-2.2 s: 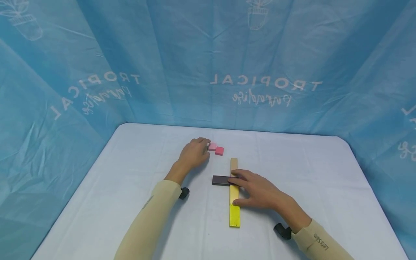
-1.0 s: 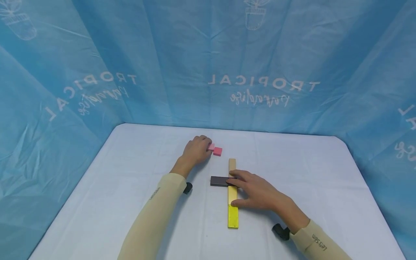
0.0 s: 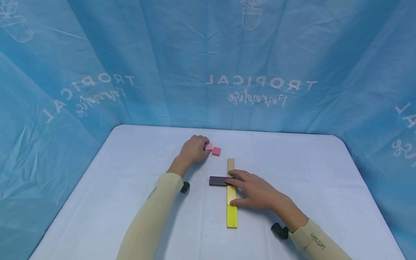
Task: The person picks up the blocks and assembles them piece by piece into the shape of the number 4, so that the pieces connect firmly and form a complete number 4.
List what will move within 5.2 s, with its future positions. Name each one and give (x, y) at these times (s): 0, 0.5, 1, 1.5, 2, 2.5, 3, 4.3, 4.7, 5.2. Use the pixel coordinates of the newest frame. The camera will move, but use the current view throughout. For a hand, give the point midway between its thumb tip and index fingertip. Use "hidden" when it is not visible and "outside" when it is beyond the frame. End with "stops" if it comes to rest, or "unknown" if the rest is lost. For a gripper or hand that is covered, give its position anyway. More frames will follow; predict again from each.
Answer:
light pink square block: (209, 147) (208, 147) (209, 148) (209, 152) (207, 157) (205, 162) (204, 169) (204, 178) stops
left hand: (205, 147) (205, 147) (205, 148) (205, 153) (203, 158) (202, 163) (201, 169) (202, 177) stops

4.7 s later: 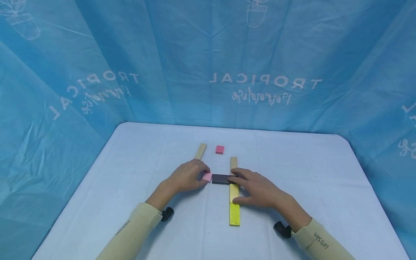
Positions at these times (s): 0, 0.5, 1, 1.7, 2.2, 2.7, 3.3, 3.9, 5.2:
left hand: (205, 177) (205, 177) (205, 177) (202, 173) (197, 159) (195, 151) (196, 149) (198, 147) (200, 151)

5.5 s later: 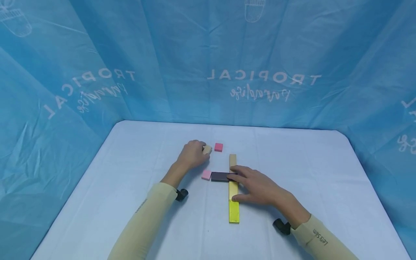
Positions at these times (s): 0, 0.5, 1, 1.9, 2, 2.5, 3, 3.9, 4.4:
natural wood rectangular block: (205, 152) (208, 155) (210, 158) stops
left hand: (202, 150) (204, 152) (207, 155) stops

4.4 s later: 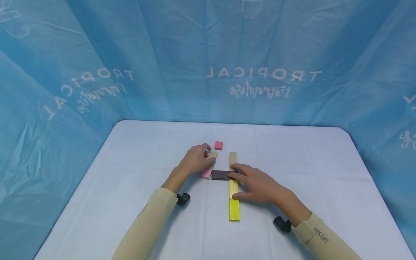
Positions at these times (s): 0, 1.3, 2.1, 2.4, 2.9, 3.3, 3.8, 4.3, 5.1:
left hand: (208, 154) (210, 146) (214, 142) (216, 144) (215, 145) (216, 144) (214, 145) stops

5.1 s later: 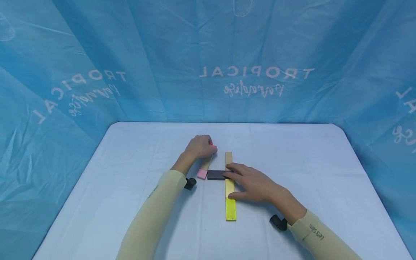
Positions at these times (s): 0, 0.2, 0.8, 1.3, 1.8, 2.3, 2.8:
left hand: (209, 148) (208, 148) (209, 146) (205, 143) (201, 144) (198, 145) (197, 146)

